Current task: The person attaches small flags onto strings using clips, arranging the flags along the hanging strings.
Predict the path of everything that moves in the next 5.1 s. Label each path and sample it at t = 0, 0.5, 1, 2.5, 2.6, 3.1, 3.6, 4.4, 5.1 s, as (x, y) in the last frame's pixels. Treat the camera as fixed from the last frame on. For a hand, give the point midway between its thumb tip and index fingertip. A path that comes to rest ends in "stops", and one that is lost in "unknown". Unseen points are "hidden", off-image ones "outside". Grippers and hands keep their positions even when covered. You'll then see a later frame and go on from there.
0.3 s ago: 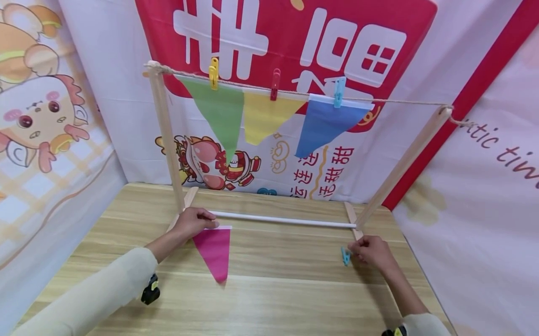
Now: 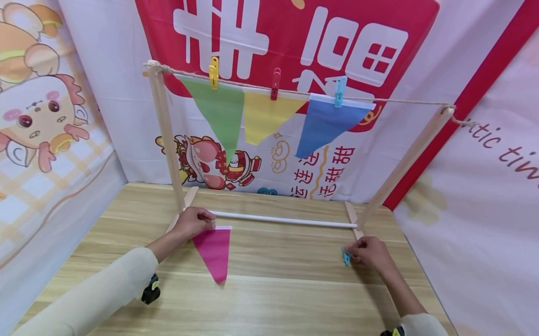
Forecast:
pink triangular flag: (215, 249) (215, 249) (215, 249) (214, 250) (214, 250) (225, 240) (235, 238) (254, 225) (261, 213)
teal clothespin: (346, 258) (346, 258) (346, 258) (348, 260) (347, 260) (347, 259) (344, 248) (344, 217) (347, 196)
left hand: (211, 222) (207, 225) (205, 225) (204, 226) (204, 225) (213, 217) (224, 213) (245, 201) (254, 191)
right hand: (345, 249) (341, 249) (339, 249) (339, 250) (339, 250) (337, 248) (337, 237) (337, 208) (340, 187)

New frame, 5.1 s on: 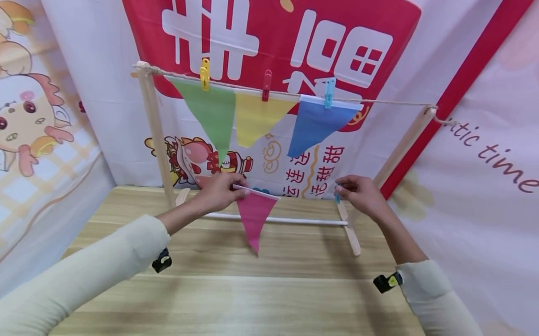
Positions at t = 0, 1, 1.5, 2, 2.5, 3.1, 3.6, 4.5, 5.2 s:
pink triangular flag: (254, 213) (271, 191) (280, 184) (291, 175) (301, 170) (317, 164) (325, 160) (337, 157) (353, 151)
teal clothespin: (338, 194) (342, 168) (344, 158) (346, 151) (347, 142) (356, 132) (365, 129) (380, 108) (389, 96)
left hand: (246, 191) (255, 169) (263, 163) (273, 154) (283, 147) (298, 138) (306, 133) (321, 127) (334, 121)
right hand: (331, 186) (333, 159) (336, 146) (337, 139) (338, 129) (348, 119) (357, 116) (376, 92) (388, 78)

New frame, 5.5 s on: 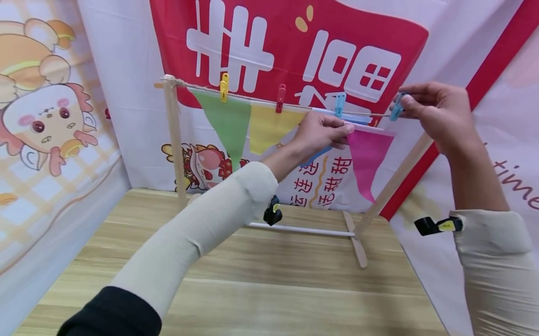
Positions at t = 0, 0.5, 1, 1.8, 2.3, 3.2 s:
pink triangular flag: (368, 157) (383, 158) (397, 154) (398, 151) stops
teal clothespin: (397, 107) (400, 108) (404, 106) (408, 110) (407, 113) (407, 114)
left hand: (349, 127) (363, 128) (376, 124) (373, 122) (374, 120) (377, 119)
right hand: (396, 90) (399, 91) (403, 90) (407, 90) (404, 94) (401, 101)

